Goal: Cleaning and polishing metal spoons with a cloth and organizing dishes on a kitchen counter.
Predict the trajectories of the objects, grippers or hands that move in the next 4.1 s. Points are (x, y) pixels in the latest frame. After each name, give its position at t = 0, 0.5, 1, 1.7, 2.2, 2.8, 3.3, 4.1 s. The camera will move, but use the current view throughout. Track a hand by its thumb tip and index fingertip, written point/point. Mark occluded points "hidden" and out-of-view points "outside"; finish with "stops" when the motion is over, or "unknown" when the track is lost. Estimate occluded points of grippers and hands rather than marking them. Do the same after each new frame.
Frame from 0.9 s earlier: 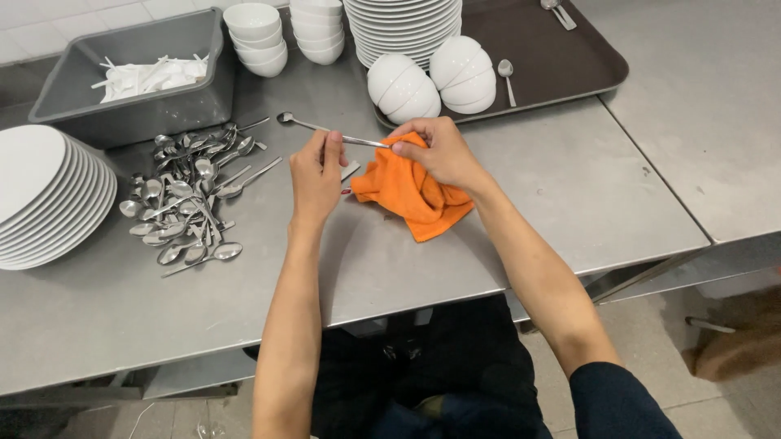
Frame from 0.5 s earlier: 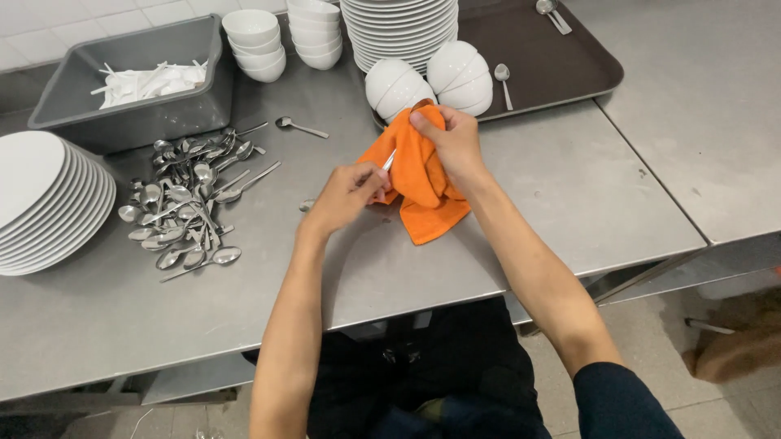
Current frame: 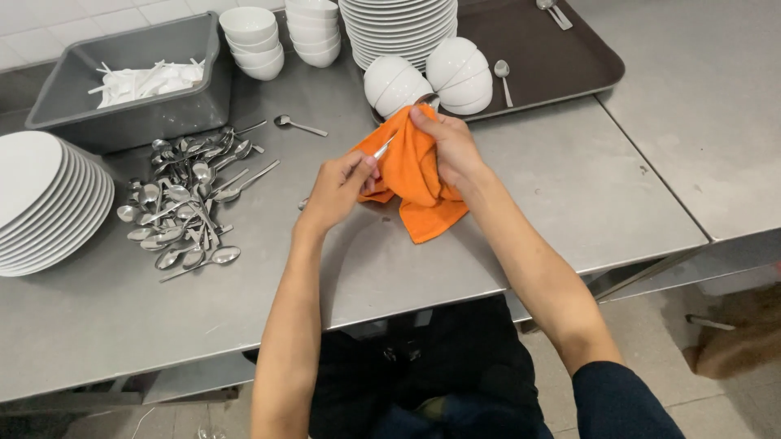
orange cloth: (412, 174) (409, 200) (407, 200) (407, 200) (407, 200) (407, 200) (407, 202) (409, 174)
metal spoon: (395, 134) (369, 154) (382, 122) (537, 58) (520, 84) (523, 80) (514, 81) (514, 81)
metal spoon: (344, 174) (344, 174) (344, 174) (345, 181) (344, 178) (340, 171) (333, 152) (334, 141)
left hand: (373, 157)/(377, 180) (331, 135)/(341, 153) (336, 135)/(352, 151) (335, 190)/(336, 184) (331, 190)/(336, 185) (330, 183)/(333, 176) (329, 147)/(323, 141) (329, 135)/(318, 138)
right hand: (410, 110)/(407, 116) (388, 174)/(392, 167) (380, 132)/(369, 129) (529, 91)/(533, 85) (523, 98)/(528, 95) (519, 97)/(528, 88) (393, 184)/(395, 178) (411, 120)/(409, 122)

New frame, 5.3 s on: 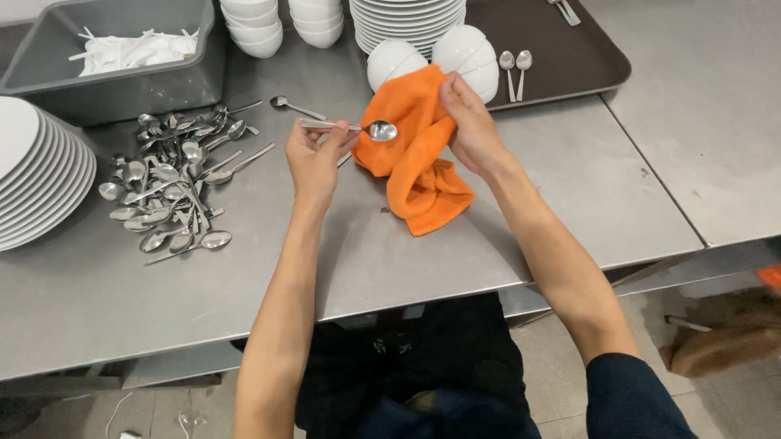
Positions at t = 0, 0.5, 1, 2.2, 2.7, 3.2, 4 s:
orange cloth: (412, 149) (408, 187) (400, 186) (404, 190) (408, 191) (406, 191) (401, 197)
metal spoon: (350, 128) (359, 132) (360, 132) (362, 129) stops
left hand: (343, 122)/(334, 129) (365, 127)/(350, 132) (363, 128)/(349, 132) (365, 126)/(350, 124) (371, 128)/(355, 125) (367, 130)/(353, 126) (379, 137)/(379, 138)
right hand: (444, 80)/(445, 102) (393, 146)/(385, 129) (382, 149)/(387, 135) (391, 140)/(390, 154) (395, 140)/(401, 153) (394, 133)/(414, 160) (387, 142)/(409, 167)

